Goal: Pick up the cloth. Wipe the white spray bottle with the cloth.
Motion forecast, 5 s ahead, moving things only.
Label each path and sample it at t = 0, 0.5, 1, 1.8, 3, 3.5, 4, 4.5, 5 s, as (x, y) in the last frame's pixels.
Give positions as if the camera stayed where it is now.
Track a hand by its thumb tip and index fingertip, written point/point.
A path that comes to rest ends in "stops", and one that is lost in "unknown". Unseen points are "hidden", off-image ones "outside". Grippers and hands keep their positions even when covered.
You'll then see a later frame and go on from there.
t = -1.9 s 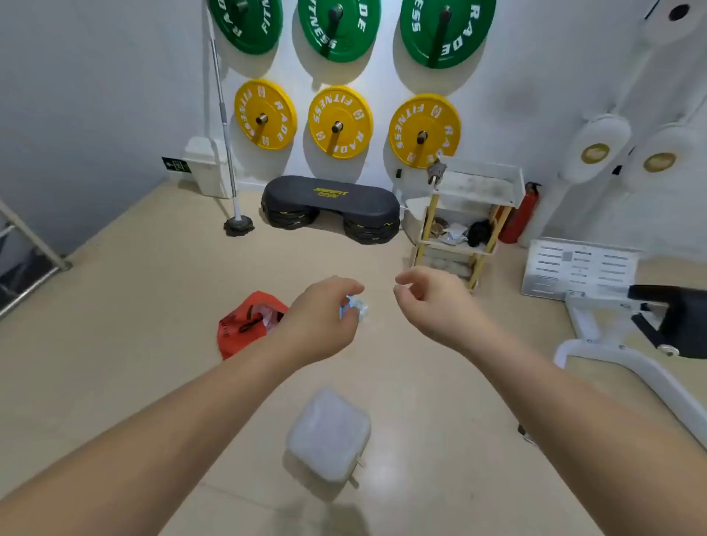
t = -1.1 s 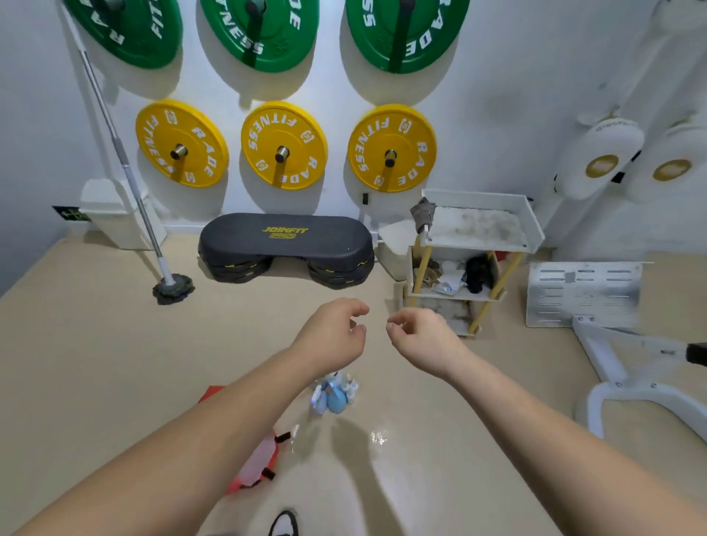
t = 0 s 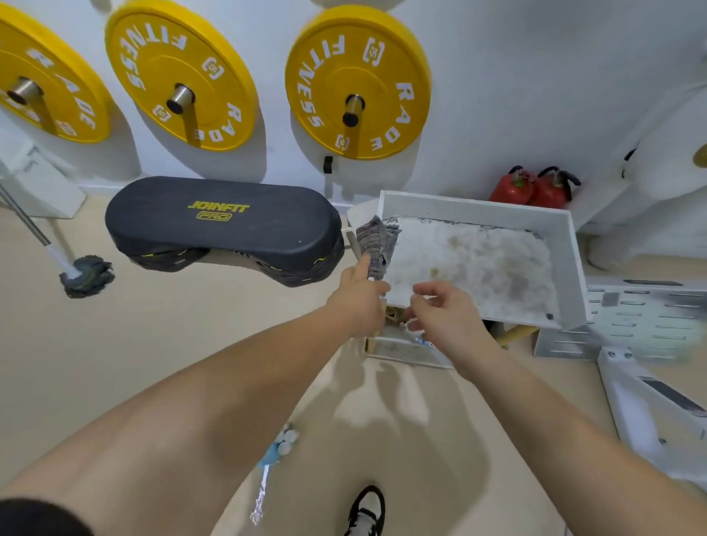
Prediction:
grey cloth: (377, 243) (374, 287) (241, 451) (297, 479) (285, 494) (262, 498) (265, 502) (253, 477) (256, 470)
white spray bottle with blue trigger: hidden hidden hidden (241, 458) (241, 458) (241, 458) (241, 458) (241, 458) (244, 441)
left hand: (374, 312)/(387, 291) (359, 289)/(359, 287) (193, 476)/(198, 461) (277, 487)/(281, 500) outside (255, 511)/(255, 502) (248, 495)/(252, 500) (243, 468)/(243, 470) (242, 458)/(242, 458)
right hand: (417, 298)/(413, 290) (392, 297)/(379, 305) (208, 471)/(215, 465) (279, 479)/(281, 477) (258, 532)/outside (264, 494)/(265, 501) (263, 474)/(267, 479) (253, 441)/(261, 447) (253, 431)/(258, 441)

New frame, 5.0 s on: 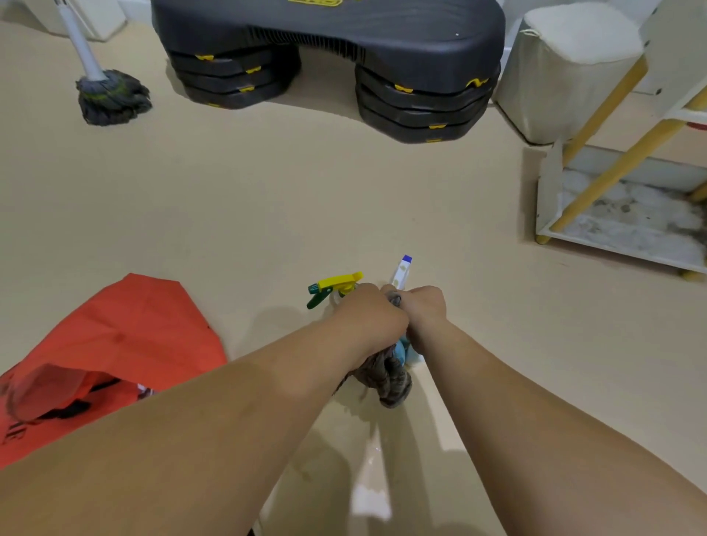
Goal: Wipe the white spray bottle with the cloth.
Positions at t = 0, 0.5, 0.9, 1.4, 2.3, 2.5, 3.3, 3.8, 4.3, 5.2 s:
grey cloth: (383, 370) (387, 362) (444, 328) (610, 465) (594, 404) (643, 372) (681, 341) (635, 399) (602, 340) (612, 460)
white spray bottle with blue trigger: (398, 282) (415, 250) (617, 301) outside outside outside outside outside outside outside
left hand: (386, 319)/(388, 318) (392, 301)/(383, 308) (435, 242)/(449, 264) outside (682, 287)/(637, 332) (679, 211)/(622, 298) (633, 366)/outside (601, 337)/(659, 306) (602, 321)/(641, 296) (649, 350)/(643, 335)
right hand: (384, 295)/(402, 308) (427, 254)/(443, 274) (607, 224)/(613, 253) outside (679, 326)/(664, 311) (661, 349)/(648, 335) (641, 360)/(659, 363) (626, 338)/(654, 356) (587, 384)/(593, 376) (626, 369)/(626, 367)

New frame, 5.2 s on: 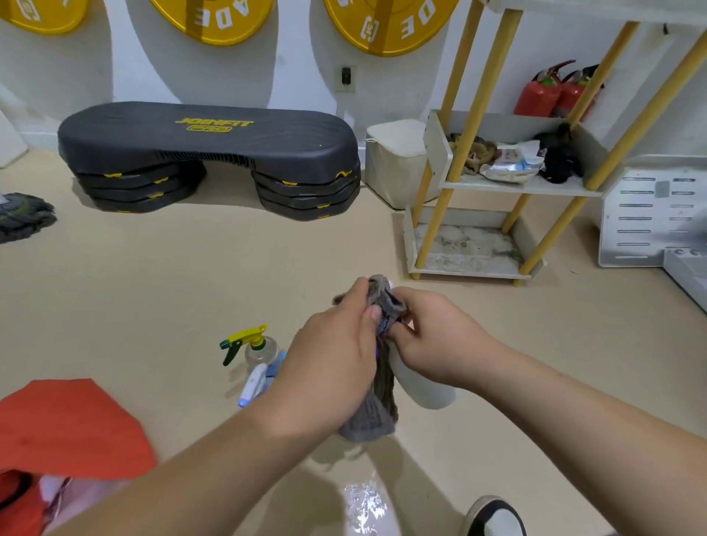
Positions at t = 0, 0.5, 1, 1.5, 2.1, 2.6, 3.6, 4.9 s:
grey cloth: (378, 370) (355, 388) (333, 316) (383, 302) (359, 299) (393, 260) (354, 286) (330, 341)
white spray bottle with blue trigger: (418, 376) (396, 372) (407, 358) (397, 367) (392, 347) (398, 370) (408, 370) (385, 370)
left hand: (374, 305)/(383, 301) (368, 289)/(390, 304) (320, 254)/(314, 297) (366, 288)/(394, 277) (338, 258)/(355, 287) (387, 300)/(405, 266) (337, 253)/(358, 270) (348, 271)/(376, 264)
right hand: (384, 323)/(388, 323) (367, 334)/(372, 332) (387, 312)/(396, 320) (381, 308)/(372, 305) (405, 282)/(389, 282) (389, 302)/(380, 296) (382, 321)/(371, 319) (368, 326)/(363, 317)

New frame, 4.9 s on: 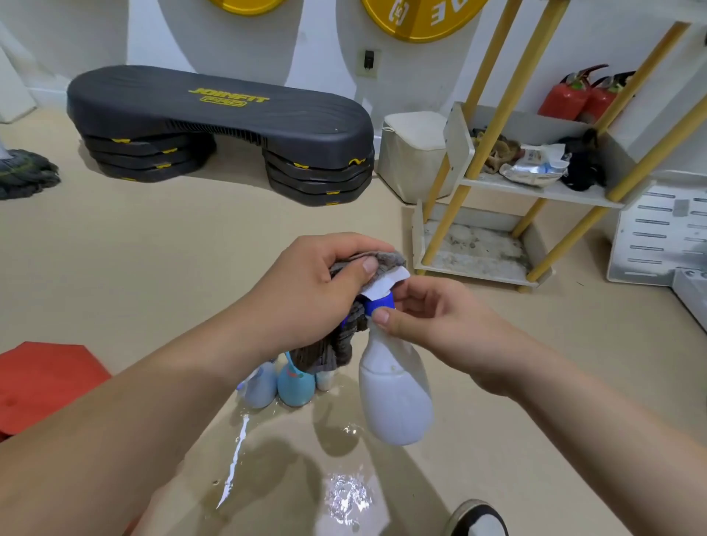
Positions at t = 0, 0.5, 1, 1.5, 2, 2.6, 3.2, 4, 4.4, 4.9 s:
grey cloth: (337, 332) (394, 265) (333, 286) (401, 297) (343, 357) (343, 377) (357, 378) (407, 296) (359, 397) (319, 371)
white spray bottle with blue trigger: (391, 367) (409, 380) (404, 369) (402, 350) (386, 328) (393, 320) (407, 305) (428, 281) (399, 308) (386, 313)
left hand: (362, 259)/(392, 255) (394, 284)/(411, 272) (318, 217)/(333, 217) (388, 295)/(404, 294) (367, 283)/(386, 303) (357, 299)/(378, 307) (347, 295)/(370, 307) (399, 305)/(411, 318) (350, 297)/(372, 308) (358, 308)/(368, 331)
right hand: (377, 319)/(372, 309) (381, 304)/(381, 315) (377, 285)/(380, 311) (407, 272)/(397, 286) (399, 277)/(393, 277) (420, 263)/(412, 256) (448, 249)/(445, 244) (425, 266)/(418, 261) (439, 254)/(435, 244) (425, 258)/(418, 252)

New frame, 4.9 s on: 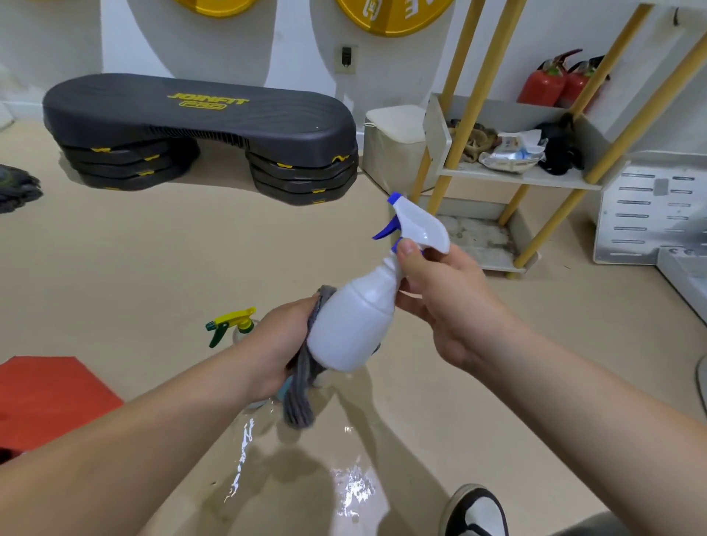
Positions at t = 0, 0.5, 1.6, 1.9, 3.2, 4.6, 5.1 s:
grey cloth: (303, 365) (324, 298) (321, 359) (368, 322) (325, 341) (335, 310) (305, 316)
white spray bottle with blue trigger: (363, 304) (368, 309) (361, 318) (372, 278) (353, 322) (326, 342) (332, 342)
left hand: (338, 301)/(350, 323) (365, 296)/(374, 305) (355, 290)/(358, 312) (366, 303)/(366, 304) (337, 283)/(354, 310) (343, 267)/(356, 285) (317, 245)/(346, 277)
right hand: (398, 247)/(392, 241) (381, 264)/(376, 260) (377, 259)/(371, 255) (371, 262)/(367, 264) (363, 269)/(363, 267) (347, 276)/(340, 284) (363, 254)/(357, 279)

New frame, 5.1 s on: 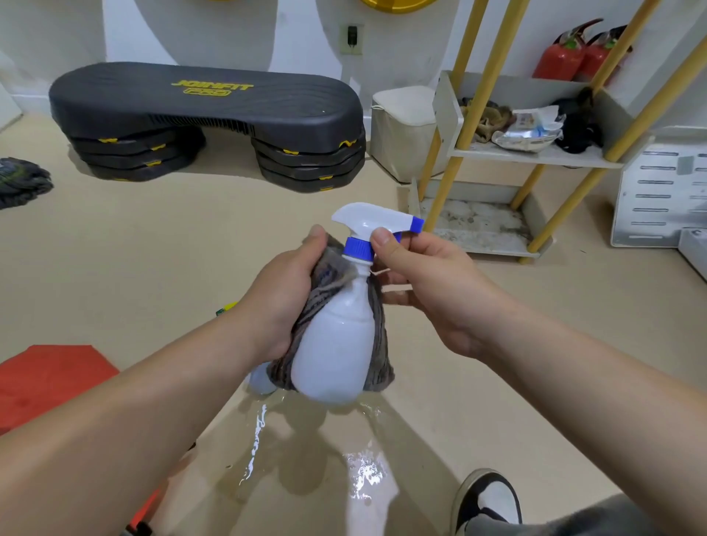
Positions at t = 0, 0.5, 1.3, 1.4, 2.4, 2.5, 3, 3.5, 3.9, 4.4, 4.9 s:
grey cloth: (315, 301) (343, 287) (351, 265) (369, 280) (342, 288) (317, 333) (352, 301) (358, 319) (371, 326) (345, 302) (368, 288)
white spray bottle with blue trigger: (342, 326) (369, 309) (371, 295) (383, 237) (361, 291) (363, 287) (367, 273) (362, 269) (367, 268) (360, 287) (376, 261)
left hand: (326, 227)/(356, 261) (333, 218)/(378, 257) (348, 258)/(362, 283) (379, 274)/(371, 266) (327, 250)/(345, 260) (338, 281)/(351, 296) (333, 250)/(348, 272) (360, 254)/(367, 276) (366, 276)/(372, 281) (330, 259)/(343, 280) (371, 276)/(369, 287)
right hand: (373, 236)/(368, 261) (384, 231)/(381, 257) (390, 223)/(376, 237) (381, 229)/(367, 252) (392, 219)/(381, 247) (407, 219)/(392, 228) (392, 216)/(379, 242) (377, 236)/(363, 258) (381, 234)/(357, 253) (394, 215)/(372, 228) (391, 228)/(370, 238)

